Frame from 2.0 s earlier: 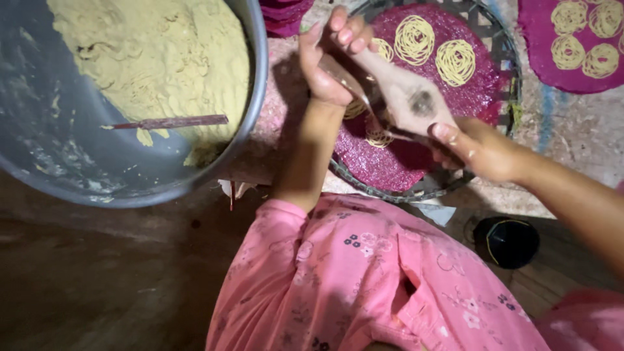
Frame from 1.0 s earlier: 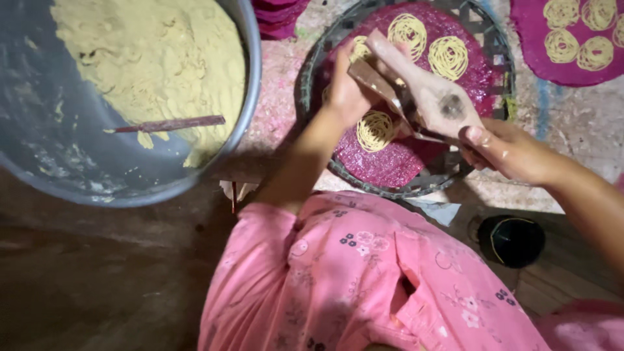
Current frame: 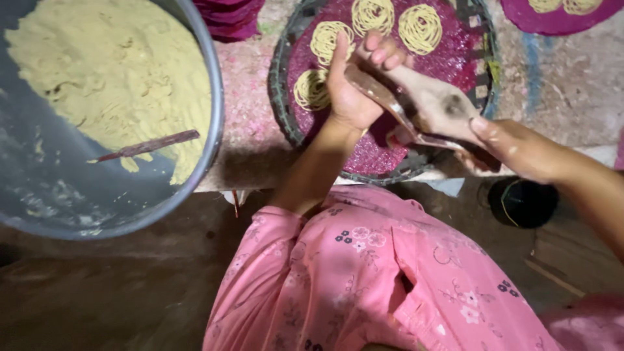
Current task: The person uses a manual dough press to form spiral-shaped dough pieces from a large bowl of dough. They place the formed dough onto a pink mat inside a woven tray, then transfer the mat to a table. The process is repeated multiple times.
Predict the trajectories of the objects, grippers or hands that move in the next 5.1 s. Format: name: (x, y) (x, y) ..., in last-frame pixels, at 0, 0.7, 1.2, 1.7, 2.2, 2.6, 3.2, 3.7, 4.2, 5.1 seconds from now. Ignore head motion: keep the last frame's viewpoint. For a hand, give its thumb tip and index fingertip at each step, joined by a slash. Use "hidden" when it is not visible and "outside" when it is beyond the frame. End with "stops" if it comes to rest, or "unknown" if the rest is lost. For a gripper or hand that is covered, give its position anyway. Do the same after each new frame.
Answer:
wooden dough press: (431, 105) (432, 107) (436, 104) (453, 94) (479, 64) (322, 226) (158, 306) (9, 240) outside outside
thin reddish wooden spatula: (146, 146) (146, 146) (146, 146) (146, 146) (146, 146) (146, 146) (146, 146) (146, 146) (157, 151) (249, 148)
left hand: (331, 30)/(366, 52) (336, 38)/(364, 60) (342, 30)/(369, 55) (398, 61)/(426, 93) (397, 99)/(401, 66) (378, 228)/(382, 216) (143, 276)/(170, 264) (81, 274)/(94, 250) outside (15, 257)/outside
right hand: (475, 122)/(464, 157) (471, 123)/(480, 157) (476, 117)/(482, 149) (495, 116)/(488, 137) (507, 107)/(495, 116) (400, 190)/(420, 110) (287, 323)/(300, 276) (74, 175)/outside (149, 198)/(134, 177) (241, 205)/(224, 192)

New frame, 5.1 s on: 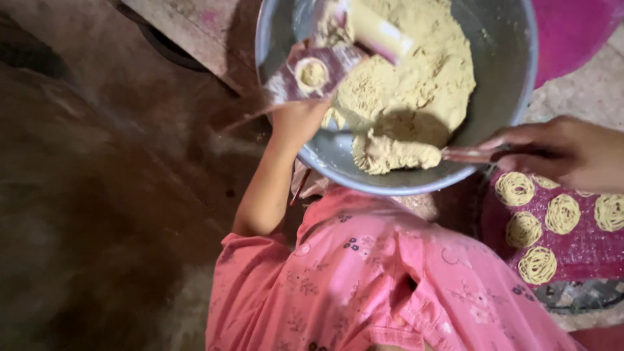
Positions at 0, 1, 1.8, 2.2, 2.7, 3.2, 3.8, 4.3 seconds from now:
wooden dough press: (317, 68) (337, 92) (307, 37) (341, 45) (514, 182) (598, 204) outside (604, 231)
thin reddish wooden spatula: (463, 154) (443, 97) (377, 104) (400, 66) stops
round dark woven tray: (575, 219) (575, 219) (575, 219) (575, 219) (575, 219) (575, 219) (542, 217) (549, 199)
dark pink mat with dough spirals: (565, 214) (565, 214) (565, 214) (565, 214) (565, 214) (565, 214) (539, 208) (555, 192)
left hand: (334, 87)/(322, 64) (358, 112)/(354, 79) (325, 61)/(305, 14) (341, 87)/(350, 82) (488, 190)/(483, 171) (563, 212)/(555, 189) (451, 168)/(462, 144) (580, 121)/outside
right hand: (493, 169)/(468, 157) (397, 110)/(389, 91) (386, 119)/(379, 89) (430, 50)/outside (590, 225)/(597, 204) (614, 280)/(571, 238) outside outside/(577, 268)

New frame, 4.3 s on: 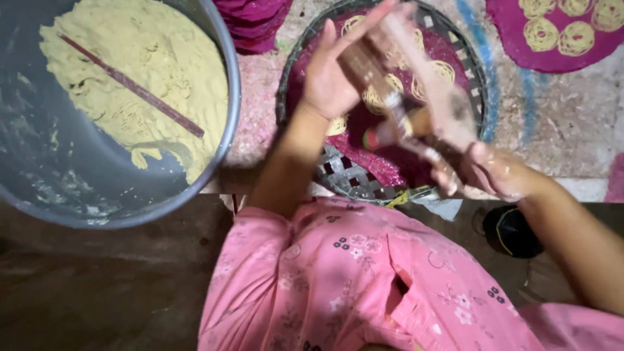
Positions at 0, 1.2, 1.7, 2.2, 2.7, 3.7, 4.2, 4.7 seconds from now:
wooden dough press: (424, 112) (416, 100) (419, 105) (434, 105) (481, 111) (501, 137) (508, 141) (528, 136)
left hand: (328, 32)/(383, 13) (325, 36)/(348, 50) (333, 39)/(356, 53) (374, 92)/(381, 103) (358, 152)/(361, 145) (380, 154)/(390, 152) (378, 145)/(396, 137) (294, 85)/(296, 64)
right hand: (486, 147)/(430, 152) (454, 116)/(472, 157) (455, 122)/(470, 159) (469, 135)/(463, 160) (507, 168)/(457, 157) (517, 187)/(469, 162) (519, 189)/(473, 158) (500, 179)/(501, 183)

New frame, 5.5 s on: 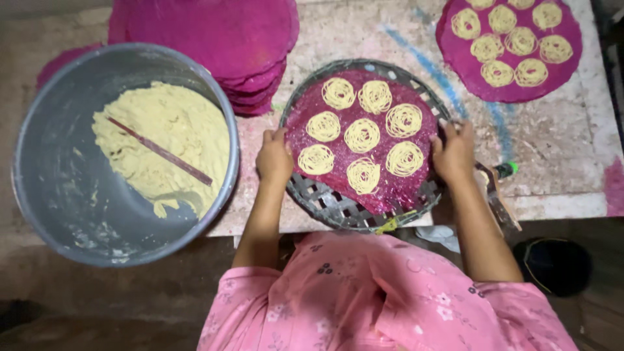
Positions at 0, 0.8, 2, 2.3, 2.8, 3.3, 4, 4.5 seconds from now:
wooden dough press: (495, 193) (495, 193) (495, 193) (495, 193) (472, 176) (484, 171) (530, 193) (576, 157)
round dark woven tray: (366, 146) (355, 160) (348, 146) (348, 146) (355, 143) (371, 128) (390, 96) (403, 99)
dark pink mat with dough spirals: (362, 137) (368, 153) (583, 100) (589, 105) (567, 115) stops
left hand: (288, 143)/(285, 129) (282, 140)/(276, 140) (468, 68)/(462, 62) (478, 70)/(485, 55) (308, 127)/(286, 106) (341, 190)/(353, 190) (357, 170)/(360, 145) (335, 123)/(323, 107)
right hand: (432, 136)/(445, 122) (430, 136)/(437, 130) outside outside (467, 210)/(487, 195) (452, 202)/(443, 192) (469, 182)/(471, 178) (517, 169)/(545, 165)

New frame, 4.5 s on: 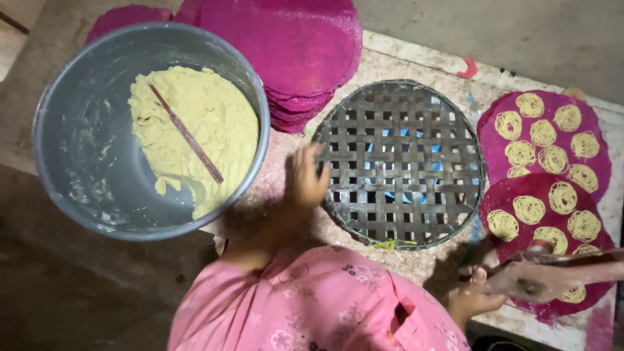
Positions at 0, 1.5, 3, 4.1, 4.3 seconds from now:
wooden dough press: (538, 275) (552, 282) (357, 163) (388, 151) (394, 151)
bright pink round mat: (285, 37) (400, 150) (411, 150) stops
left hand: (326, 166)/(320, 147) (387, 210)/(404, 202) (309, 119)/(315, 131) (342, 146)/(365, 151) (351, 145)/(367, 150)
right hand: (483, 265)/(509, 270) (487, 272)/(518, 272) (385, 169)/(403, 200) (421, 169)/(428, 194) (426, 168)/(430, 190)

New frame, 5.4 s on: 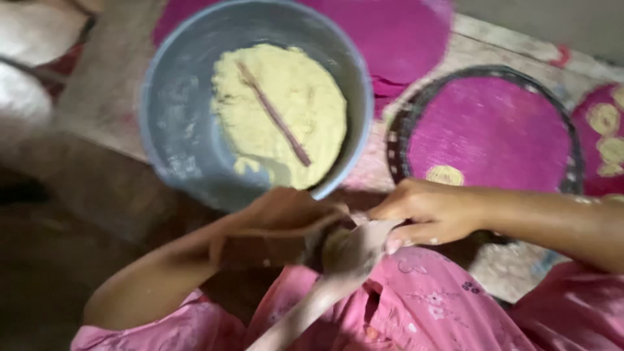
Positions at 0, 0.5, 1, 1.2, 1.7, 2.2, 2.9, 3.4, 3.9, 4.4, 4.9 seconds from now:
wooden dough press: (336, 249) (257, 169) (161, 156) (153, 156) (158, 155) (169, 150) (186, 156) (163, 152) (221, 166) (214, 159) (199, 161)
thin reddish wooden spatula: (274, 115) (274, 115) (264, 82) (310, 131) (328, 160) (319, 157) (279, 121) (301, 111) (297, 124) (290, 113) (290, 130)
left hand: (331, 245)/(349, 227) (224, 196)/(244, 183) (191, 158)/(148, 139) (187, 151)/(146, 133) (189, 147)/(160, 131) (195, 150)/(165, 128) (219, 159)/(198, 133) (192, 158)/(170, 135) (239, 179)/(226, 149) (239, 176)/(227, 144) (231, 175)/(198, 135)
right hand: (390, 249)/(386, 245) (320, 112)/(310, 105) (276, 96)/(276, 85) (320, 135)/(296, 132) (332, 169)/(333, 169) (324, 168)/(285, 167) (261, 134)/(266, 125) (277, 137)/(294, 125) (234, 165)/(217, 163) (226, 161)/(208, 155) (232, 170)/(214, 159)

